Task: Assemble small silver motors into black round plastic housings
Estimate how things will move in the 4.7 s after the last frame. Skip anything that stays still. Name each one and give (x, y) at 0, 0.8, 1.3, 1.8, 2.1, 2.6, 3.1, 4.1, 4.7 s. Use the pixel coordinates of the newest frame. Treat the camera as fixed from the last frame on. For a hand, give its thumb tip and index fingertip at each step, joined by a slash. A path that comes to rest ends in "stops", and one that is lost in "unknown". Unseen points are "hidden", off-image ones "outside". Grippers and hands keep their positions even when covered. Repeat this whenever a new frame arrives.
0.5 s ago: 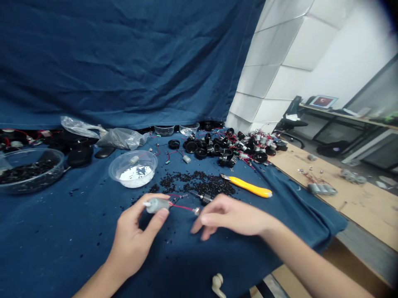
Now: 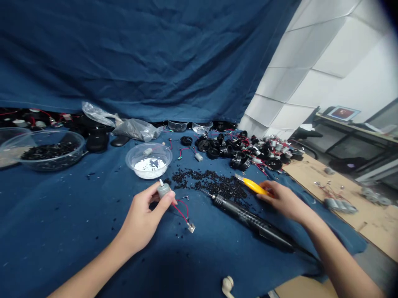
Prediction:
small silver motor with wires: (165, 191) (168, 197) (169, 199) (168, 196) (171, 197) (172, 199) (170, 200) (173, 200) (170, 201)
yellow utility knife: (254, 186) (193, 201) (197, 198) (199, 194) (208, 182) (199, 198) (199, 198) (204, 199) (203, 200)
left hand: (175, 192)/(174, 202) (170, 195)/(171, 190) (171, 196)/(172, 189) (169, 200)/(172, 192) (175, 199)/(175, 192) (173, 200)/(174, 192) (169, 200)/(172, 193) (175, 201)/(177, 196) (171, 203)/(169, 199)
right hand: (259, 195)/(260, 192) (196, 223)/(200, 208) (197, 218)/(204, 210) (197, 210)/(203, 209) (208, 194)/(211, 203) (197, 219)/(201, 212) (196, 218)/(200, 216) (200, 221)/(206, 219) (199, 221)/(205, 219)

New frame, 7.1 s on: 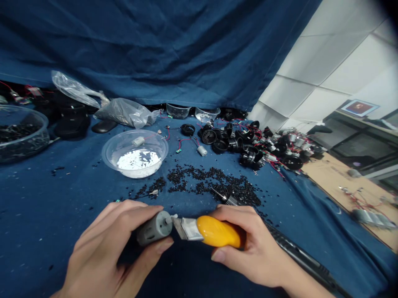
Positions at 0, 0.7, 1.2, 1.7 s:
small silver motor with wires: (157, 228) (157, 228) (163, 246) (159, 236)
yellow utility knife: (213, 231) (213, 230) (212, 222) (217, 237)
left hand: (157, 226)/(163, 215) (155, 226)/(161, 216) (156, 243)/(164, 230) (154, 243)/(164, 227)
right hand: (204, 258)/(208, 238) (204, 255)/(208, 237) (202, 242)/(210, 238) (214, 269)/(212, 241)

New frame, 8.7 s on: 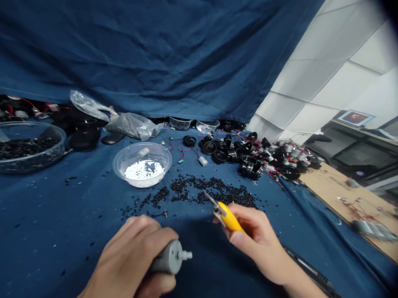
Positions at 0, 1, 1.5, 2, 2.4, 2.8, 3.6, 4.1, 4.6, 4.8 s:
small silver motor with wires: (169, 257) (162, 214) (160, 206) (165, 209) (170, 214) (174, 222) (176, 234) (176, 238) (175, 226) (168, 214)
yellow utility knife: (229, 219) (273, 208) stops
black round plastic housing: (219, 156) (219, 157) (220, 155) (190, 198) (191, 209) (193, 213) (191, 222) (192, 229) (189, 221) (183, 214)
left hand: (168, 259)/(177, 238) (172, 220)/(171, 211) (167, 210)/(166, 197) (167, 214)/(172, 193) (171, 220)/(162, 210) (172, 229)/(172, 223) (182, 239)/(176, 233) (181, 244)/(176, 241) (176, 229)/(175, 225) (173, 216)/(177, 213)
right hand: (230, 243)/(221, 234) (214, 166)/(216, 161) (208, 153)/(209, 150) (199, 196)/(200, 198) (198, 202)/(190, 194) (201, 197)/(185, 198) (199, 204)/(177, 212) (199, 219)/(177, 216) (189, 220)/(177, 207) (170, 253)/(180, 199)

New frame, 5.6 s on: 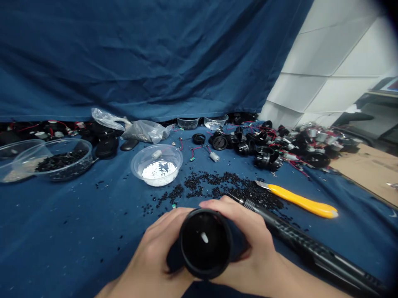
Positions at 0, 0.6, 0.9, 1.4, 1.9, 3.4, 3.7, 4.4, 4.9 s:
small silver motor with wires: (204, 239) (165, 194) (164, 209) (173, 205) (169, 205) (171, 206) (172, 207) (175, 210) (174, 215)
black round plastic housing: (205, 243) (159, 182) (150, 196) (172, 202) (168, 204) (171, 205) (172, 206) (176, 209) (175, 212)
left hand: (197, 255)/(209, 220) (177, 199)/(176, 191) (160, 201)/(176, 202) (190, 217)/(192, 194) (184, 209)/(183, 189) (188, 208)/(184, 192) (188, 209)/(185, 194) (191, 220)/(188, 204) (192, 227)/(190, 208)
right hand: (192, 270)/(201, 213) (205, 214)/(195, 199) (208, 207)/(196, 196) (208, 204)/(202, 201) (217, 189)/(214, 192) (220, 191)/(226, 193) (218, 191)/(225, 194) (228, 191)/(224, 198) (220, 192)/(224, 201)

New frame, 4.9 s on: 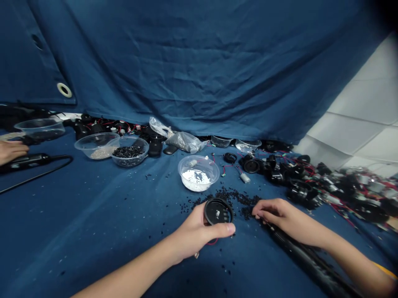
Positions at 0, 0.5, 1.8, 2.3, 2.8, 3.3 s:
left hand: (237, 227)/(229, 214) (238, 228)/(230, 212) (237, 222)/(230, 210) (237, 221)/(229, 206) (235, 220)/(226, 205) (232, 218)/(222, 204)
right hand: (254, 210)/(255, 221) (256, 213)/(254, 221) (261, 213)/(255, 219) (267, 214)/(256, 219) (262, 211)/(258, 220) (260, 210)/(256, 215)

